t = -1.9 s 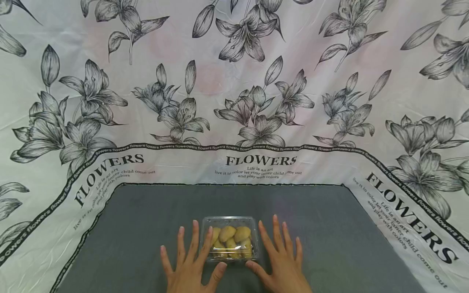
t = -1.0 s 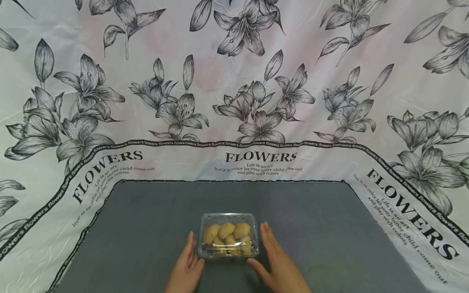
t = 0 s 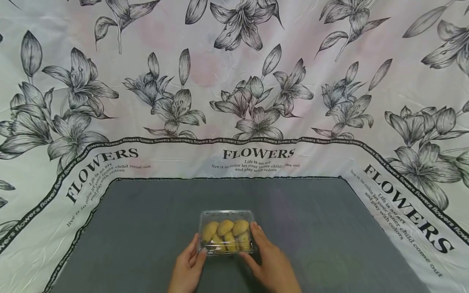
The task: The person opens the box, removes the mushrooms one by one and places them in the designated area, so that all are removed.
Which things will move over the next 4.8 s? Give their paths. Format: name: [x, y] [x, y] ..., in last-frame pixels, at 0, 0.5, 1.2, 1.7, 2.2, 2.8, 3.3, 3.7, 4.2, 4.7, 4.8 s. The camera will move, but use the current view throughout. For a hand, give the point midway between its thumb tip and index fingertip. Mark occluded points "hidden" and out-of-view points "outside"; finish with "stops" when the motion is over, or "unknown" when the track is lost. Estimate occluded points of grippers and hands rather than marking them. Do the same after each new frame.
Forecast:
clear plastic box's hinged lid: [227, 229] [226, 227] [225, 224] [227, 214] [227, 203] [226, 196] [227, 192] [225, 191] [225, 194] stops
right hand: [249, 235] [250, 236] [249, 232] [251, 215] [255, 201] [255, 195] [254, 196] [252, 196] [252, 200] [250, 204] [248, 208]

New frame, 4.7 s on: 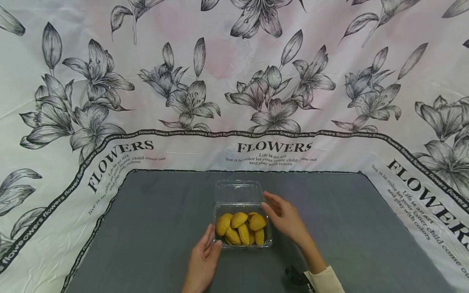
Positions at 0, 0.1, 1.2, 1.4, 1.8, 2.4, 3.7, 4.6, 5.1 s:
yellow mushroom: [259, 228] [259, 228] [260, 219] [268, 213] [279, 209] [280, 213] stops
right hand: [265, 199] [263, 203] [265, 210] [273, 203] [285, 200] [282, 203] [280, 204] [275, 201] [259, 209]

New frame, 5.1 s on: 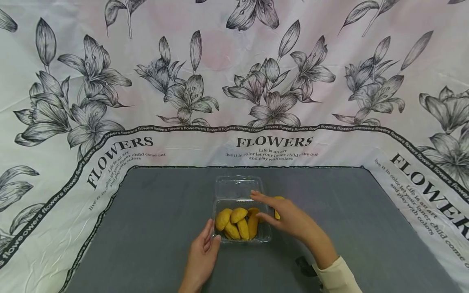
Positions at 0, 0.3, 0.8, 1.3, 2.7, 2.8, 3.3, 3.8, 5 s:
yellow mushroom: [241, 222] [241, 222] [241, 223] [243, 221] [299, 212] [297, 213] [296, 213] [294, 212] [298, 209]
right hand: [257, 205] [248, 212] [242, 214] [247, 210] [303, 201] [303, 201] [301, 202] [298, 201] [302, 199]

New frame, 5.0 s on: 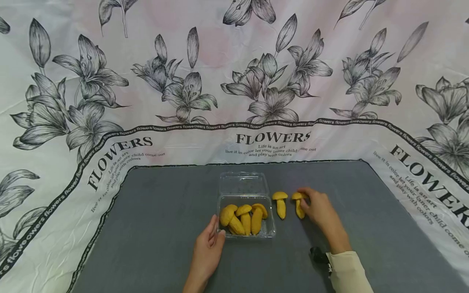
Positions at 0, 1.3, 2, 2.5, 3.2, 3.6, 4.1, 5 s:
yellow mushroom: [232, 220] [232, 220] [232, 220] [232, 220] [230, 221] [230, 220] [239, 215] [278, 202]
right hand: [302, 194] [286, 182] [246, 197] [232, 210] [230, 216] [231, 213] [239, 206] [281, 192]

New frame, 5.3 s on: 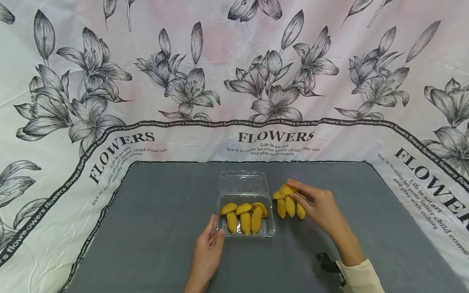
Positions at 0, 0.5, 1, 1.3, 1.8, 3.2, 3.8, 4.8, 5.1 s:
yellow mushroom: [289, 199] [308, 199] [320, 203] stops
right hand: [292, 189] [312, 189] [322, 193] [323, 194] [323, 195] [320, 195] [300, 188] [252, 200] [240, 205]

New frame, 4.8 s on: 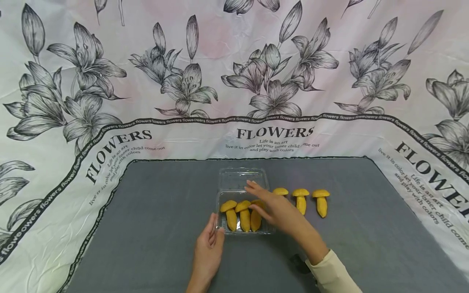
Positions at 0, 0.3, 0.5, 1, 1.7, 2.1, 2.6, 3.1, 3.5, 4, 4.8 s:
yellow mushroom: [230, 214] [230, 214] [230, 214] [230, 216] [230, 215] [230, 213] [241, 206] [263, 202] [280, 204] [290, 217] [290, 229]
right hand: [251, 198] [239, 203] [234, 206] [230, 209] [233, 207] [232, 205] [241, 197] [264, 192] [282, 194] [292, 206] [289, 218]

